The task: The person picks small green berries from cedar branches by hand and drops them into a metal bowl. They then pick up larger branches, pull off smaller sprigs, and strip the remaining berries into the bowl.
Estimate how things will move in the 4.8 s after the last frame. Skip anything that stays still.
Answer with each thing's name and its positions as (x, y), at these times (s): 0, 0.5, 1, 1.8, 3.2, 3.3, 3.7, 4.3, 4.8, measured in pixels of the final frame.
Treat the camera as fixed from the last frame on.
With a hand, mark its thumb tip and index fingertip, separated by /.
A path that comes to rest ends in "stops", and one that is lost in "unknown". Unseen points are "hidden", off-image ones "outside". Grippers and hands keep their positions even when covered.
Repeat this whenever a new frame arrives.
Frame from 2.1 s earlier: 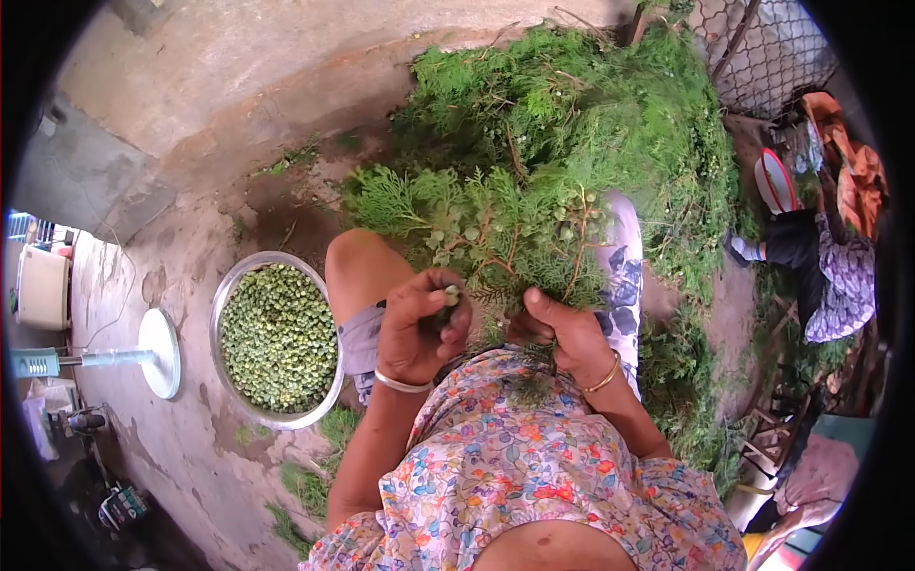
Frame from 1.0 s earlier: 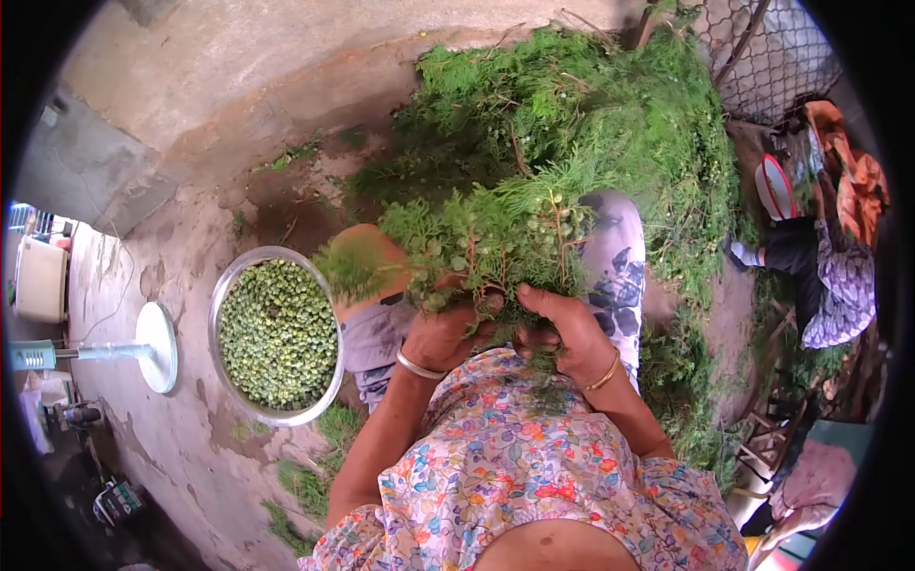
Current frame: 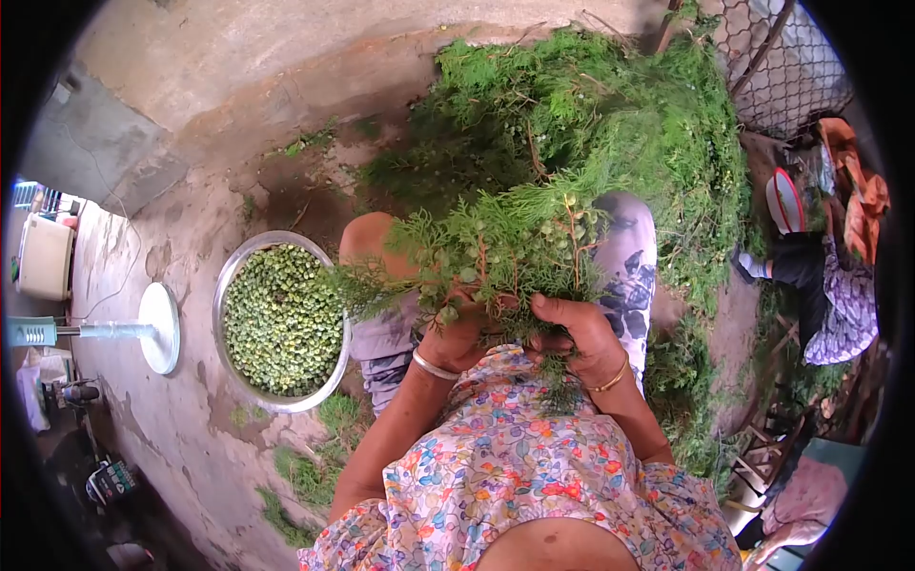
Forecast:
green cedar branch: (503, 257) (519, 242) (519, 241) (530, 234) (563, 199) (550, 208) (507, 241) (499, 256) (510, 257)
left hand: (511, 327)/(513, 301) (485, 311)/(488, 289) (491, 285)/(477, 258) (468, 298)/(477, 281) (264, 313)/(258, 297) (255, 309)/(229, 298) (377, 277)/(382, 247) (396, 255)/(425, 247) (414, 257)/(412, 273)
right hand: (536, 298)/(524, 310) (542, 290)/(537, 309) (543, 286)/(531, 303) (558, 282)/(539, 298) (606, 252)/(598, 296) (595, 255)/(589, 300) (544, 275)/(553, 316) (530, 303)/(513, 316) (512, 312)/(515, 306)

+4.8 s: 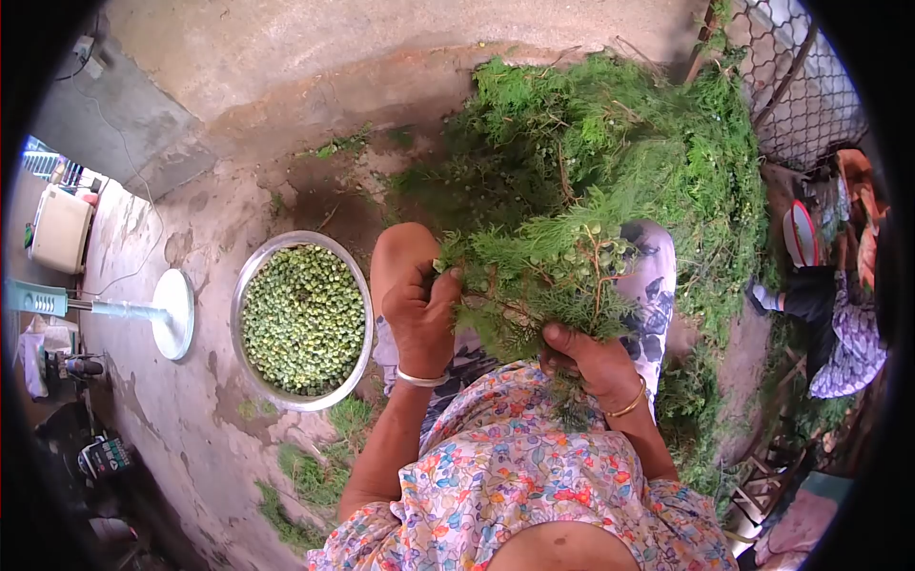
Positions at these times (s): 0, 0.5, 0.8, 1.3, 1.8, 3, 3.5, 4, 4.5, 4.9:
green cedar branch: (546, 277) (542, 275) (539, 277) (556, 244) (551, 260) (536, 286) (539, 287) (533, 297) (543, 286) (547, 281)
handful of green berries: hidden (432, 273) (419, 275) (398, 278) hidden hidden hidden hidden hidden hidden
left hand: (456, 269)/(451, 285) (445, 272)/(442, 273) (432, 268)/(434, 269) (371, 262)/(396, 249) (270, 278)/(265, 274) (477, 291)/(492, 265) (473, 297)/(481, 284) (469, 305)/(482, 295) (468, 303)/(486, 281) (479, 300)/(479, 297)
right hand: (545, 329)/(545, 323) (540, 328)/(530, 330) (536, 339)/(536, 337) (593, 292)/(581, 325) (581, 309)/(572, 341) (544, 337)/(536, 334) (546, 328)/(539, 326) (540, 343)/(535, 329) (560, 326)/(548, 320) (552, 330)/(548, 315)

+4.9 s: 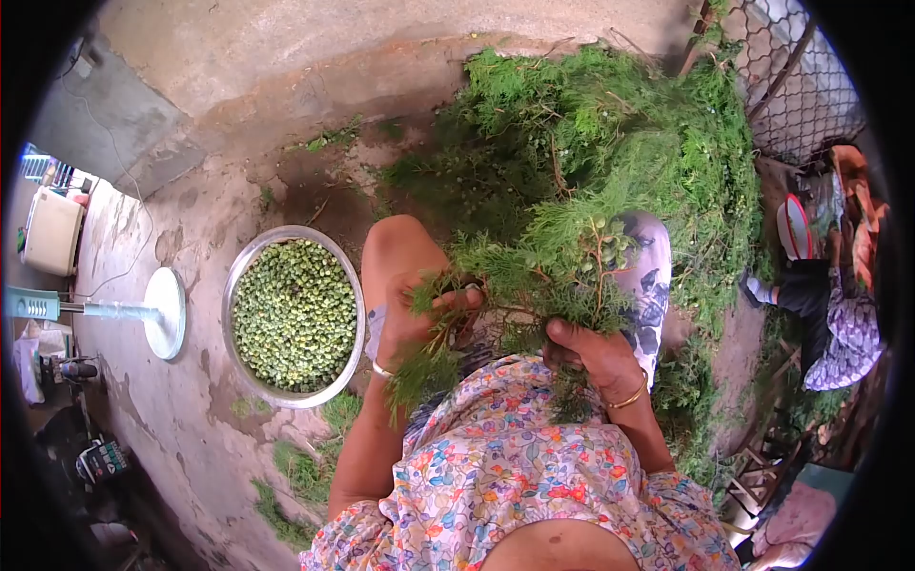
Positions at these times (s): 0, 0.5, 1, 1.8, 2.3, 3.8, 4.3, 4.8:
green cedar branch: (543, 274) (552, 262) (538, 278) (538, 268) (540, 269) (533, 278) (545, 282) (536, 293)
left hand: (473, 293)/(473, 290) (403, 243)/(410, 233) (491, 252)/(504, 252) (459, 264)/(466, 258) (430, 240)/(441, 239) (479, 260)/(467, 262) (436, 240)/(452, 245) (486, 250)/(503, 260)
right hand: (548, 324)/(544, 309) (574, 306)/(560, 324) (547, 326)/(540, 324) (555, 321)/(547, 326) (554, 321)/(546, 316) (531, 336)/(529, 322) (554, 339)/(549, 316) (540, 347)/(530, 344)

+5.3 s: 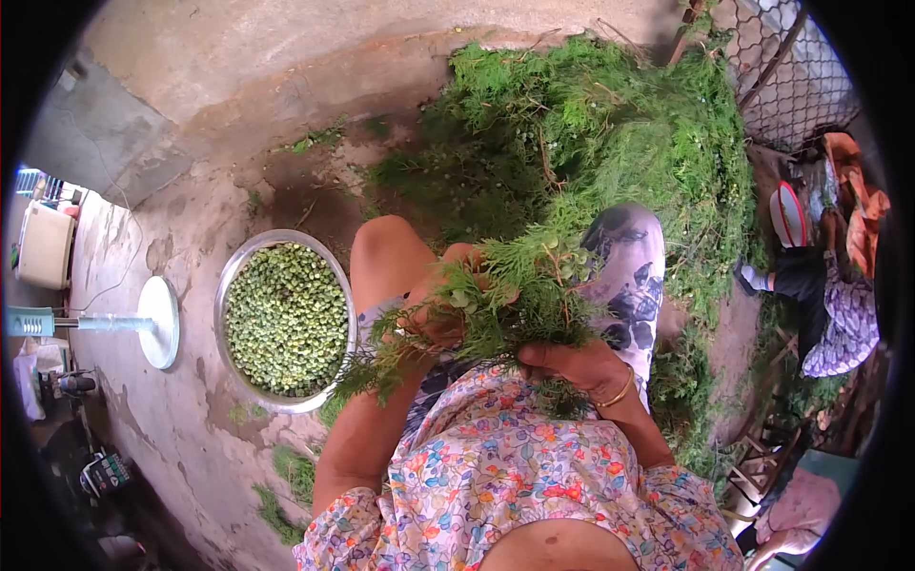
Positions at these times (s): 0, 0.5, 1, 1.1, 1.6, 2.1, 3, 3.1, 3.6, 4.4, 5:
green cedar branch: (515, 297) (503, 294) (534, 249) (551, 213) (539, 238) (531, 260) (521, 287) (520, 286) (519, 296) (536, 264) (529, 280)
handful of green berries: hidden hidden (385, 253) (383, 266) (259, 300) hidden hidden hidden hidden hidden hidden
left hand: (493, 272)/(514, 266) (522, 285)/(525, 268) (362, 230)/(385, 226) (350, 243)/(376, 236) (220, 293)/(244, 271) (342, 291)/(353, 285) (465, 306)/(483, 271) (458, 302)/(474, 268) (459, 320)/(480, 295) (350, 247)/(371, 237) (477, 278)/(464, 272)
right hand: (521, 349)/(511, 339) (518, 351)/(509, 331) (551, 314)/(543, 322) (580, 289)/(570, 310) (558, 295)/(553, 304) (533, 314)/(525, 310) (526, 331)/(516, 320) (524, 332)/(515, 319) (517, 343)/(511, 325) (554, 314)/(550, 297) (535, 326)/(524, 310)

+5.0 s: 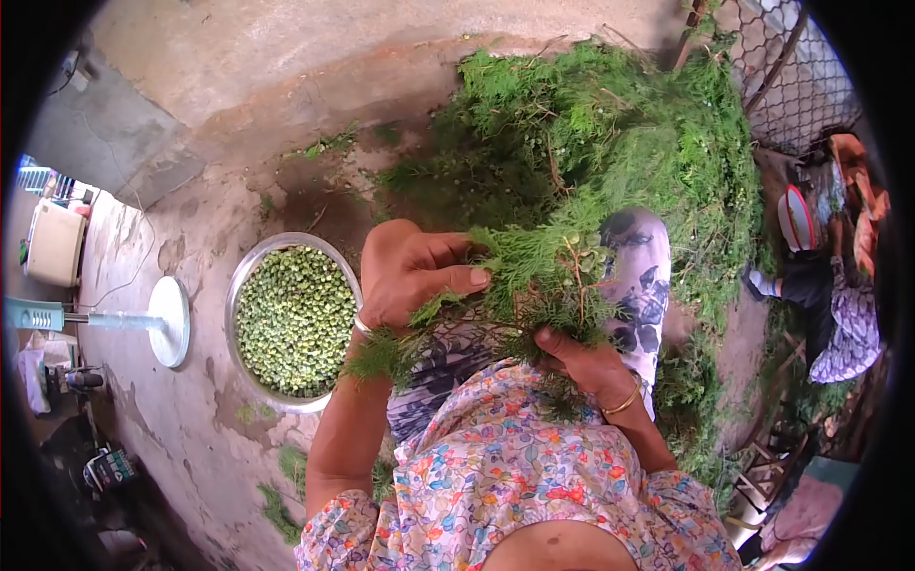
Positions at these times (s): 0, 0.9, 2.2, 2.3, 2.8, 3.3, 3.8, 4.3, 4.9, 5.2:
green cedar branch: (532, 281) (531, 275) (533, 231) (525, 246) (504, 268) (485, 297) (521, 257) (539, 250) (532, 254) (518, 260)
handful of green berries: (390, 256) (409, 243) hidden hidden hidden hidden (377, 280) hidden hidden hidden
left hand: (481, 279)/(469, 273) (400, 237)/(413, 230) (417, 264)/(433, 259) (419, 268)/(432, 264) (481, 293)/(447, 259) (466, 284)/(456, 267) (364, 261)/(379, 259) (263, 292)/(250, 295) (504, 292)/(507, 282) (508, 293)/(503, 304)
right hand: (539, 326)/(529, 311) (535, 322)/(526, 297) (554, 302)/(571, 264) (549, 308)/(562, 272) (544, 346)/(536, 306) (507, 365)/(506, 329) (540, 327)/(547, 316) (562, 315)/(565, 300) (558, 313)/(553, 306) (553, 319)/(549, 306)

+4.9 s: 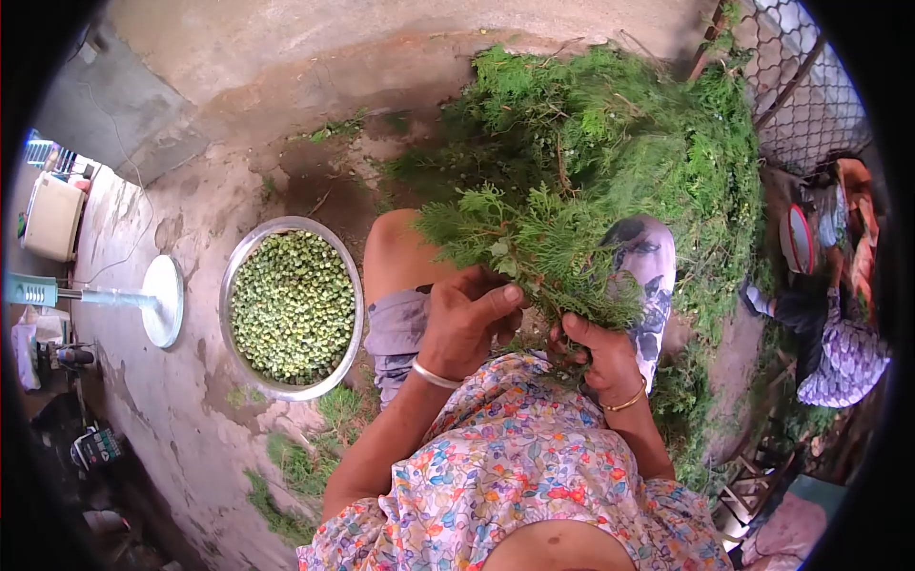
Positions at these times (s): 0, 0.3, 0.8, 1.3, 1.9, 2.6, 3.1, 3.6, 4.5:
green cedar branch: (543, 254) (529, 259) (522, 265) (537, 265) (548, 263) (529, 293) (577, 226) (555, 258) (676, 213)
handful of green berries: hidden hidden hidden hidden (397, 304) (417, 309) (433, 313) hidden hidden
left hand: (515, 291)/(516, 281) (517, 293)/(511, 303) (482, 300)/(480, 306) (483, 298)/(489, 296) (388, 287)/(397, 279) (480, 304)/(472, 310) (428, 295)/(442, 286) (539, 289)/(537, 278) (295, 270)/(266, 256)
right hand: (566, 315)/(560, 308) (560, 322)/(556, 308) (552, 324)/(552, 321) (560, 326)/(557, 315) (567, 340)/(573, 310) (546, 354)/(549, 328) (602, 310)/(588, 302) (591, 318)/(581, 322) (692, 231)/(660, 224)

